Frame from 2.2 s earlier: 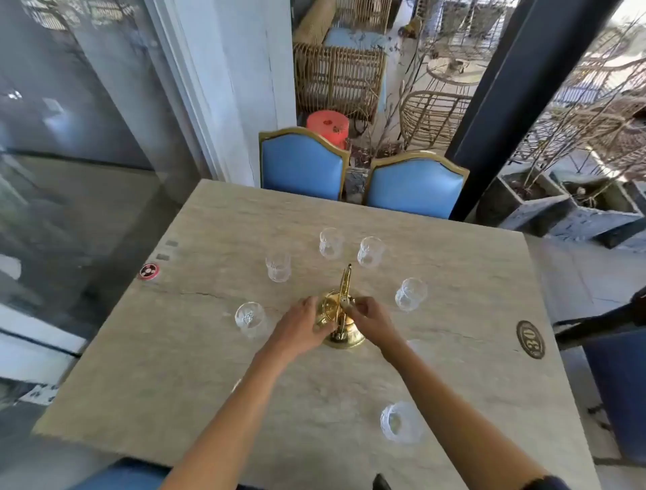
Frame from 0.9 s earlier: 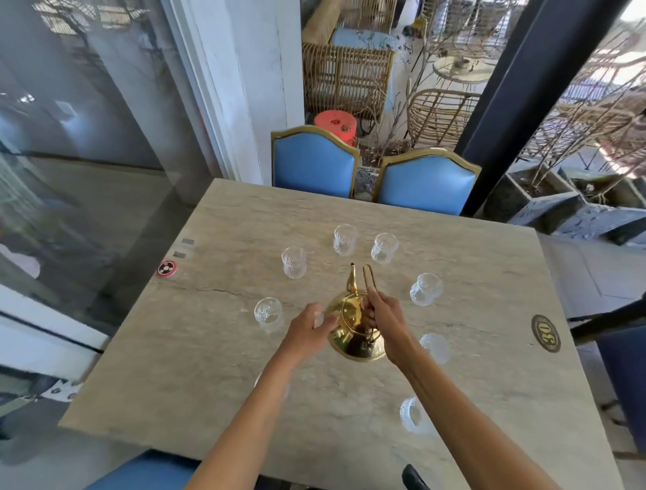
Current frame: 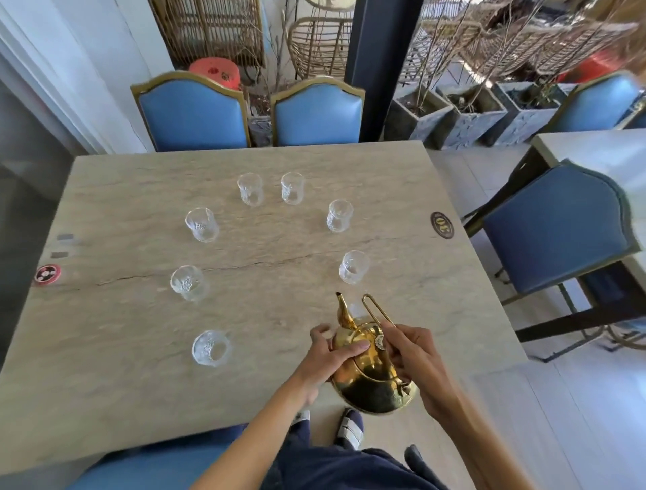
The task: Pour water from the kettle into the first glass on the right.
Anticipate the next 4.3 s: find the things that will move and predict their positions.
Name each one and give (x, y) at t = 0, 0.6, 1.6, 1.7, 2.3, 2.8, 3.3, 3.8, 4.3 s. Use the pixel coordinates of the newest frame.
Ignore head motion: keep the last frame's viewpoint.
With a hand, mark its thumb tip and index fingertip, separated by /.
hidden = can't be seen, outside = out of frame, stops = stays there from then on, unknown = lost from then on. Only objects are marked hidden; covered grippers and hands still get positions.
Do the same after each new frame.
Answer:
golden kettle: (372, 368) (420, 398) (417, 399) (416, 399) (417, 397) (417, 400) stops
left hand: (370, 346)/(339, 331) (417, 368)/(388, 364) (408, 366)/(389, 369) (408, 365)/(389, 371) (407, 362)/(390, 368) (405, 368)/(399, 373) (409, 370)/(397, 375) stops
right hand: (382, 321)/(390, 355) (423, 344)/(430, 376) (411, 337)/(416, 366) (411, 337)/(416, 366) (410, 334)/(417, 365) (409, 337)/(416, 368) (410, 339)/(418, 370) stops

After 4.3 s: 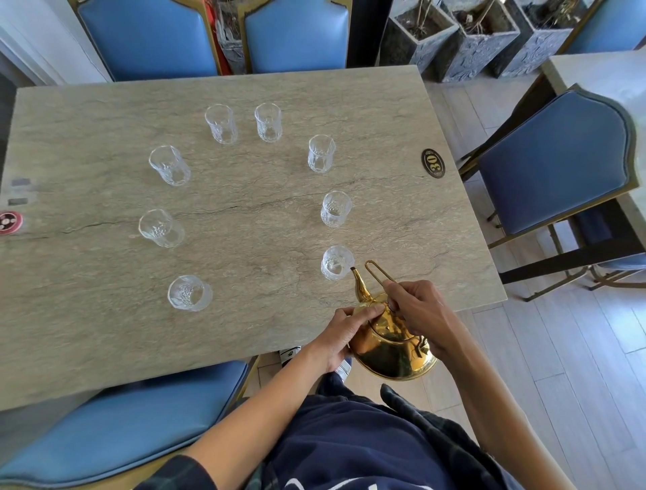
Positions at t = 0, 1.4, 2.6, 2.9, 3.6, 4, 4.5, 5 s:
golden kettle: (391, 339) (377, 327) (389, 245) (393, 245) (392, 251) stops
left hand: (386, 309)/(374, 314) (378, 301)/(356, 297) (380, 223)/(368, 237) (384, 216)/(365, 238) (382, 228)/(365, 245) (382, 223)/(365, 244) (384, 229)/(367, 247) (384, 228)/(367, 248)
right hand: (383, 280)/(389, 309) (386, 273)/(383, 304) (377, 185)/(387, 210) stops

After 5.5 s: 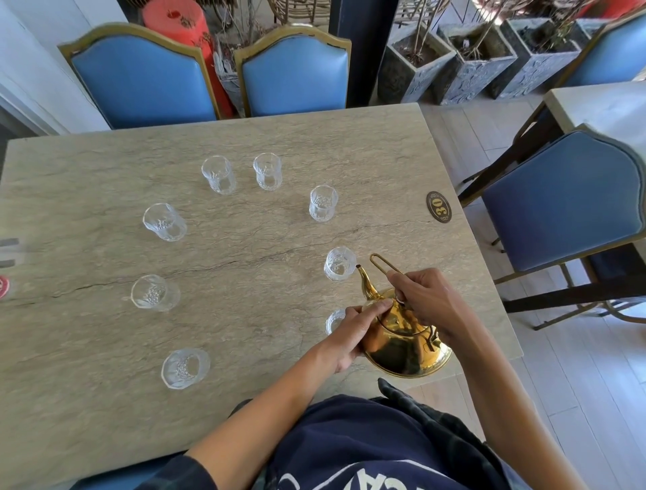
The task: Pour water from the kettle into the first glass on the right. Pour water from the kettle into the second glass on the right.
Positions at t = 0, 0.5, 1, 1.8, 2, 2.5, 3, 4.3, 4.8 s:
golden kettle: (404, 335) (406, 334) (406, 334) (402, 334) (398, 332) (385, 307) (373, 251) (376, 242) (378, 242)
left hand: (394, 303)/(376, 313) (395, 302)/(377, 312) (394, 301)/(378, 312) (394, 299)/(376, 311) (394, 298)/(374, 305) (383, 280)/(355, 282) (370, 220)/(352, 238) (364, 221)/(361, 244) (367, 219)/(366, 245)
right hand: (387, 270)/(398, 300) (389, 268)/(400, 298) (388, 268)/(399, 296) (385, 269)/(397, 298) (389, 271)/(397, 300) (388, 250)/(397, 282) (370, 190)/(379, 213) (362, 177)/(368, 197) (363, 177)/(369, 196)

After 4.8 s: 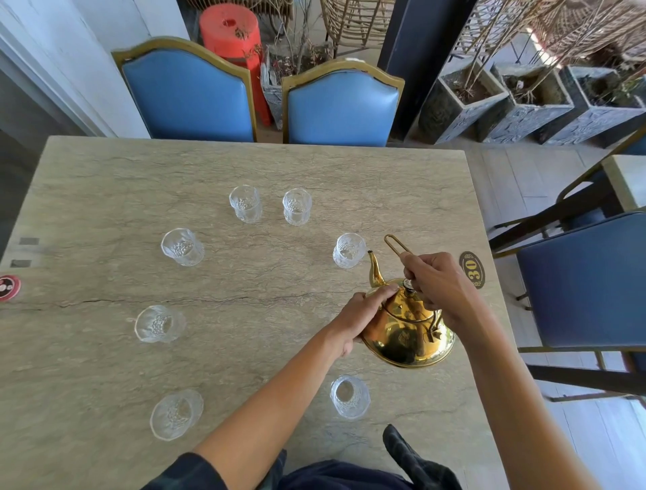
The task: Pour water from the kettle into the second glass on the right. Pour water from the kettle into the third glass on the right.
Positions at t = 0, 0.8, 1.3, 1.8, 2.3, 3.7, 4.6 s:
golden kettle: (406, 324) (407, 323) (408, 322) (408, 324) (407, 323) (398, 315) (334, 274)
left hand: (396, 289)/(390, 315) (400, 283)/(390, 307) (397, 286)/(391, 312) (397, 287)/(394, 311) (398, 285)/(393, 308) (395, 281)/(387, 290) (335, 232)/(327, 249)
right hand: (402, 255)/(406, 280) (402, 253)/(405, 278) (403, 254)/(408, 278) (404, 255)/(407, 278) (402, 253)/(407, 279) (408, 258)/(412, 285) (335, 212)/(336, 229)

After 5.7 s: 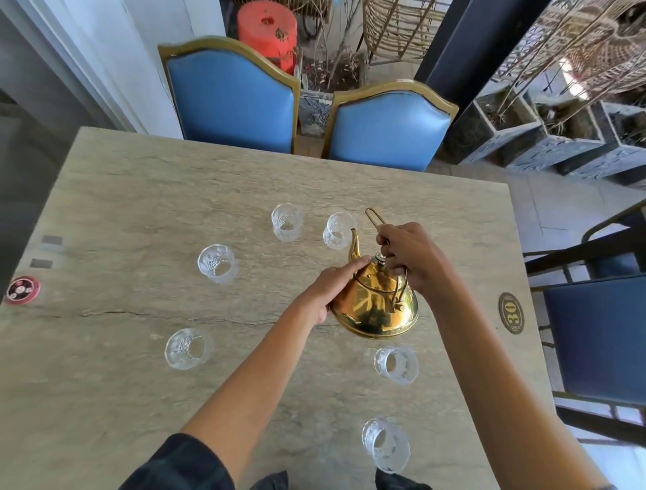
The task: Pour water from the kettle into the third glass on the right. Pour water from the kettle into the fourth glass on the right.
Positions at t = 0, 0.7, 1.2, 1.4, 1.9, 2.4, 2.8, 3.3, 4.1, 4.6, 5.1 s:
golden kettle: (374, 299) (378, 299) (382, 301) (383, 301) (385, 301) (387, 304) (389, 304) (390, 300) (389, 303) (374, 298) (343, 292)
left hand: (369, 259)/(367, 283) (372, 258)/(367, 282) (380, 259)/(370, 281) (380, 259)/(371, 282) (383, 259)/(372, 281) (384, 261)/(374, 283) (387, 261)/(375, 282) (388, 258)/(377, 281) (383, 259)/(375, 285) (379, 261)/(365, 273) (340, 251)/(335, 263)
right hand: (380, 234)/(379, 243) (382, 234)/(381, 244) (386, 234)/(384, 242) (386, 233)/(386, 243) (389, 234)/(387, 244) (391, 234)/(389, 245) (391, 234)/(390, 245) (392, 230)/(391, 242) (391, 234)/(390, 243) (387, 242)/(386, 257) (347, 231)/(345, 250)

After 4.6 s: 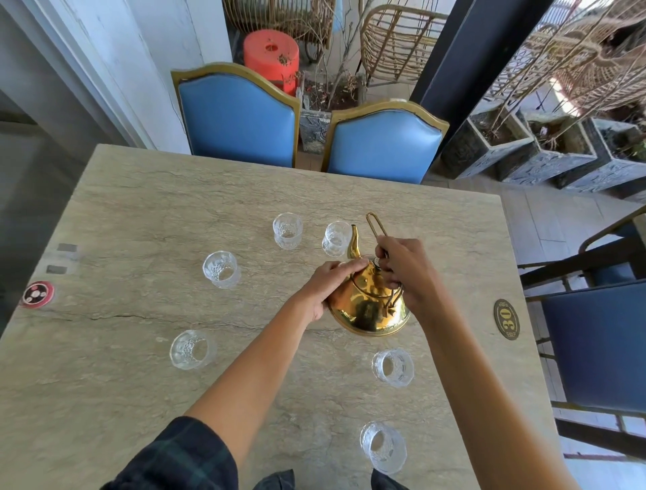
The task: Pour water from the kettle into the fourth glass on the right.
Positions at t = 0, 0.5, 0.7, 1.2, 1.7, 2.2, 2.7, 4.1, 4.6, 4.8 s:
golden kettle: (368, 298) (338, 292) (329, 291) (323, 290) (327, 289) (331, 288) stops
left hand: (372, 264)/(361, 277) (336, 254)/(332, 267) (320, 253)/(322, 271) (313, 252)/(318, 271) (315, 252)/(322, 273) (318, 250)/(325, 272) (317, 248)/(326, 268) stops
right hand: (379, 244)/(377, 258) (341, 233)/(339, 251) (321, 227)/(321, 245) (308, 226)/(305, 236) (309, 226)/(307, 236) (311, 223)/(310, 235) (311, 219)/(311, 231) stops

